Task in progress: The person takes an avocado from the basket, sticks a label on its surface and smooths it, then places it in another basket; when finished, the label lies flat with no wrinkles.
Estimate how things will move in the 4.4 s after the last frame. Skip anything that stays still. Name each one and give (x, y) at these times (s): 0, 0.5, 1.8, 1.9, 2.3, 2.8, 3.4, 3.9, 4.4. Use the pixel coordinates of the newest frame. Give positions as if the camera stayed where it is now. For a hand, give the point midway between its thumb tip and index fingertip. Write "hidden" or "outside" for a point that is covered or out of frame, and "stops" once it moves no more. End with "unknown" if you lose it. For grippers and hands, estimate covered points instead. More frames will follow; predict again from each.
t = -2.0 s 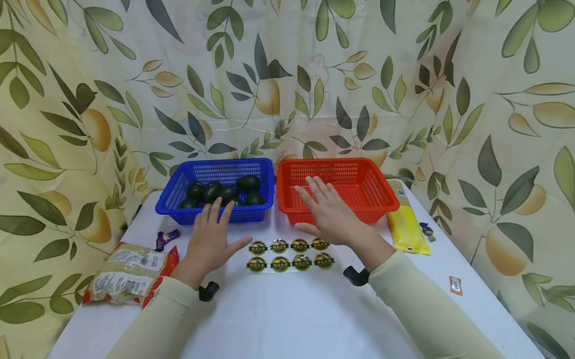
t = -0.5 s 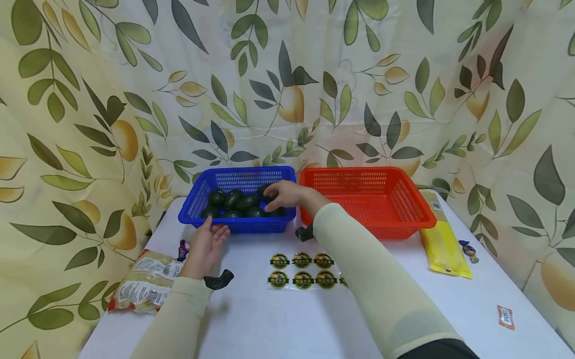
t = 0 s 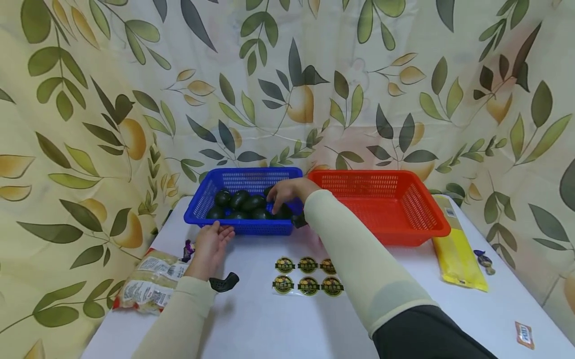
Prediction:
dark green avocado: (282, 212) (285, 211) (286, 199) (291, 199) (303, 228) (303, 248) (299, 243) stops
left hand: (227, 221) (227, 222) (229, 222) (229, 222) (230, 221) (229, 220) (229, 220) (235, 222) (284, 256)
right hand: (280, 206) (282, 213) (293, 197) (297, 198) (312, 224) (312, 244) (309, 238) (312, 238) (306, 258)

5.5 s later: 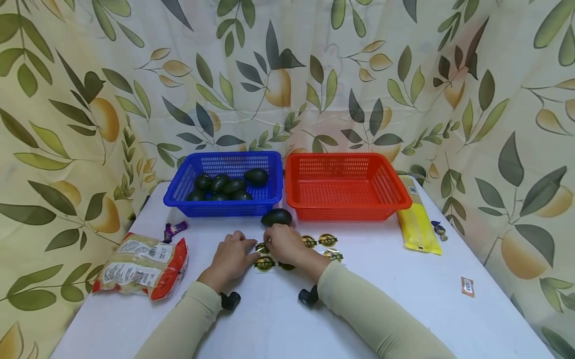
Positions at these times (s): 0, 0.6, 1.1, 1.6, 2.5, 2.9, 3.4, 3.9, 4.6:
round gold and black label: (263, 247) (269, 244) (276, 229) (279, 216) (276, 221) (277, 223) (275, 222) (279, 220) (277, 227)
left hand: (269, 248) (272, 244) (280, 231) (286, 217) (281, 221) (281, 220) (285, 221) (284, 224) (278, 222)
right hand: (276, 243) (282, 240) (292, 225) (297, 217) (293, 217) (289, 219) (285, 221) (285, 221) (284, 226)

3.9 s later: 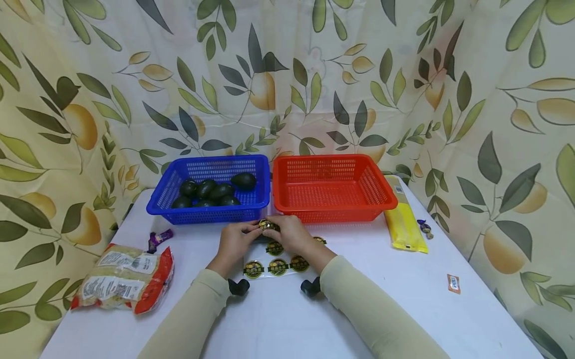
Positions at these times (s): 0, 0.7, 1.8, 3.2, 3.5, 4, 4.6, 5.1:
dark green avocado: (266, 229) (264, 233) (310, 174) (299, 182) (301, 183) stops
round gold and black label: (267, 224) (266, 231) (314, 171) (299, 178) (304, 180) (305, 188) stops
left hand: (272, 228) (267, 226) (294, 206) (292, 207) (293, 206) (258, 209) (176, 211) (176, 211)
right hand: (274, 224) (272, 230) (320, 173) (308, 180) (311, 176) (295, 165) (254, 169) (247, 165)

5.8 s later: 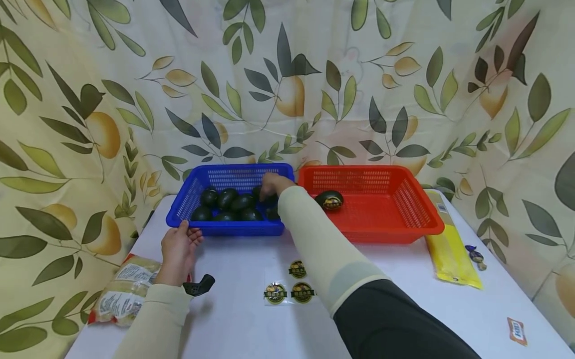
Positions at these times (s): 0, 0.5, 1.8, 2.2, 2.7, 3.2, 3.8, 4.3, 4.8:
dark green avocado: (264, 194) (256, 180) (281, 243) (282, 241) stops
round gold and black label: (298, 269) (298, 269) (298, 269) (298, 269) (298, 269) (298, 269) (298, 269) (295, 268) (288, 251)
left hand: (196, 222) (197, 223) (197, 223) (197, 224) (231, 233) (303, 278) (302, 277) (303, 273) (293, 255)
right hand: (272, 192) (267, 179) (292, 242) (294, 239) (303, 247) (315, 269) (315, 271) (313, 265) (306, 248)

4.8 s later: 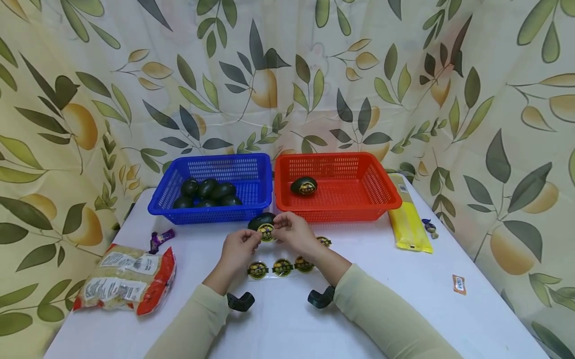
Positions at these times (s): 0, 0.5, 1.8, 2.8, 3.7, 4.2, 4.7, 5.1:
dark green avocado: (262, 222) (262, 222) (264, 229) (263, 229) (286, 235) (331, 185) (328, 162) (331, 171)
round gold and black label: (266, 232) (266, 221) (265, 225) (263, 226) (288, 234) (330, 181) (328, 158) (331, 167)
left hand: (271, 236) (271, 222) (272, 225) (267, 228) (277, 225) (300, 209) stops
right hand: (282, 228) (284, 222) (274, 228) (268, 225) (292, 234) (335, 184) (337, 160) (338, 170)

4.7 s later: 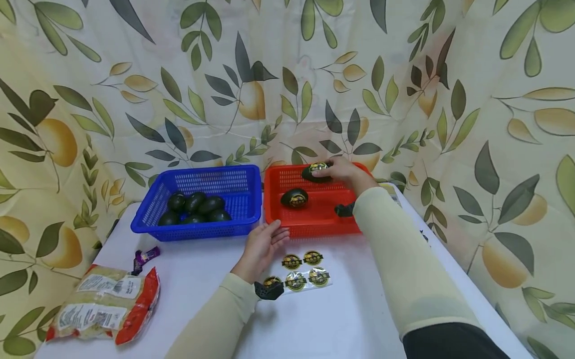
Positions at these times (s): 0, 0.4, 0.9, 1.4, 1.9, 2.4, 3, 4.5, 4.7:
dark green avocado: (318, 173) (322, 181) (319, 190) stops
dark green avocado: (219, 216) (219, 216) (219, 216) (219, 216) (219, 216) (219, 216) (221, 214) (252, 222) (256, 236)
round gold and black label: (318, 169) (321, 177) (317, 187) stops
left hand: (289, 222) (289, 221) (289, 221) (273, 227) (176, 224) (166, 224) stops
right hand: (327, 170) (329, 179) (325, 190) (309, 172) (239, 191) (225, 207) (225, 216) (259, 218) (265, 234)

